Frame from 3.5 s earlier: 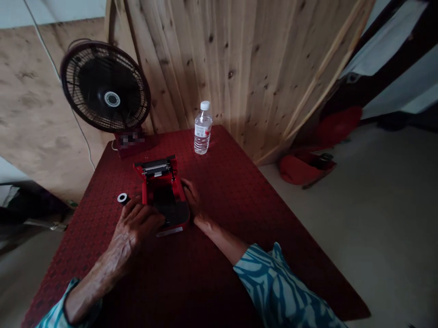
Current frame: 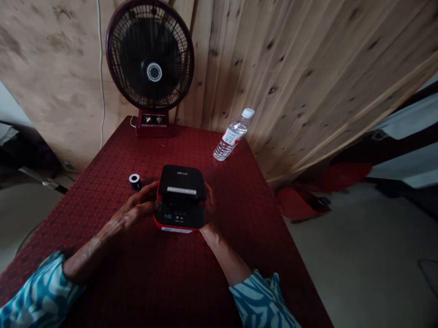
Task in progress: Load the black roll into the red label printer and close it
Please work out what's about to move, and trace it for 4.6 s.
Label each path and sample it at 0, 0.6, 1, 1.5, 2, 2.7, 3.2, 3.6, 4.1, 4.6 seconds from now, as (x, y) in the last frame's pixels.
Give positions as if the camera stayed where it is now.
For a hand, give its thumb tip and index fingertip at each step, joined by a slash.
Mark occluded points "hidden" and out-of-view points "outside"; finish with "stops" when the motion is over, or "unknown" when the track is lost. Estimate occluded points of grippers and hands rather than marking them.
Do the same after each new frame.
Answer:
black roll with white core: hidden (179, 192) (178, 191) (181, 191) (157, 163) (146, 162) stops
black roll with white core: (136, 183) (136, 183) (136, 183) (136, 183) (136, 183) (136, 183) (135, 184) (169, 185) (179, 190) (180, 191)
left hand: (161, 203)/(164, 181) (160, 199)/(163, 182) (173, 185)/(180, 185) (176, 189)/(184, 186) (155, 169)/(159, 157) (142, 164)/(143, 155) (136, 188)/(136, 181) (164, 192)/(166, 178) (175, 188)/(181, 183) (179, 188)/(183, 185)

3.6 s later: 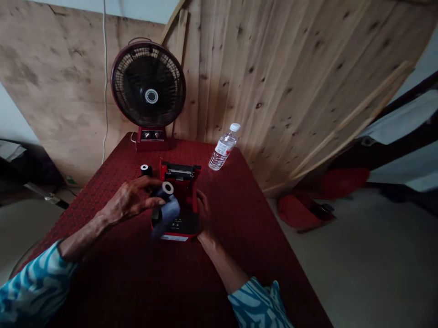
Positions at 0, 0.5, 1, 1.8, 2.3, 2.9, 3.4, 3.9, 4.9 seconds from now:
black roll with white core: (165, 193) (177, 199) (178, 200) (181, 201) (177, 202) hidden hidden hidden (175, 201)
left hand: (161, 200)/(163, 187) (173, 197)/(178, 192) (176, 197)/(180, 194) (171, 224)/(175, 225) (166, 231)/(176, 231) (163, 234)/(175, 231) (157, 219)/(160, 204) (152, 208)/(155, 198) (156, 211)/(158, 195)
right hand: (196, 198)/(193, 191) (197, 197)/(193, 190) (197, 197)/(193, 189) (197, 198)/(194, 190) (199, 195)/(195, 188) (203, 186)/(193, 190) (198, 195)/(195, 189) unknown

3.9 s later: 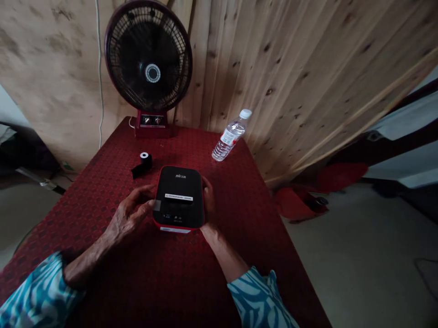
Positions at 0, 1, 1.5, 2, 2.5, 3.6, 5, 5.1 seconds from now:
black roll with white core: (146, 160) (146, 160) (146, 160) (146, 160) (146, 160) (146, 160) (135, 167) (146, 176)
black roll with white core: hidden (178, 194) (178, 194) (178, 195) (176, 193) (130, 192) stops
left hand: (152, 200)/(155, 189) (156, 203)/(158, 186) (156, 202)/(158, 184) (177, 186)/(182, 191) (179, 196)/(189, 191) (125, 155)/(127, 154) (135, 160)/(146, 163) (147, 174)/(155, 171)

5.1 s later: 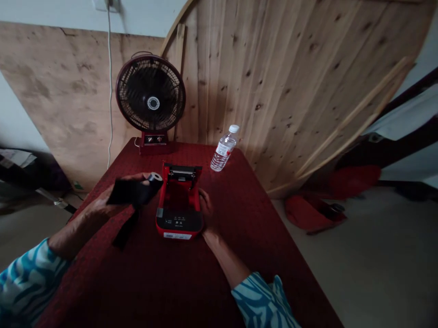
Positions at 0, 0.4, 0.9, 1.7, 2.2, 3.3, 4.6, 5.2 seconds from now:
black roll with white core: (151, 184) (186, 198) (181, 206) (179, 198) (180, 200) (180, 201) (178, 201) hidden
left hand: (152, 182)/(159, 181) (187, 202)/(194, 197) (183, 199)/(190, 202) (179, 200)/(183, 193) (180, 199)/(184, 196) (179, 204)/(178, 210) (169, 239)/(184, 229) (168, 229)/(165, 205)
right hand: (200, 196)/(196, 190) (199, 195)/(195, 189) (200, 195)/(195, 189) (200, 195)/(195, 188) (200, 195)/(196, 188) (200, 195)/(196, 188) (208, 177)/(197, 176) (201, 196)/(198, 192)

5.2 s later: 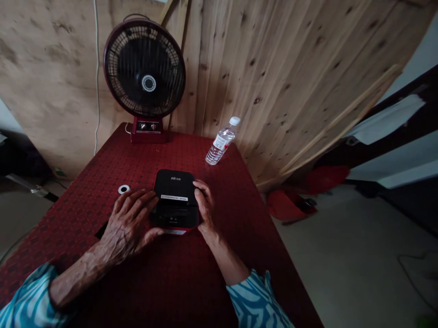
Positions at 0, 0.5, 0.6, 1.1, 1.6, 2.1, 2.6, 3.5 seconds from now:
black roll with white core: hidden hidden hidden hidden hidden (172, 193) (172, 191) (139, 155)
left hand: (161, 225)/(159, 199) (157, 221)/(158, 202) (149, 207)/(154, 195) (157, 203)/(155, 185) (157, 204)/(157, 193) (155, 202)/(151, 186) (170, 187)/(173, 190) (139, 160)/(137, 149)

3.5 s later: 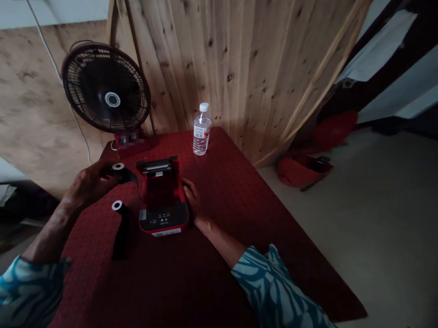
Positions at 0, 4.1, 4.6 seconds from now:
black roll with white core: (120, 172) (130, 184) (130, 184)

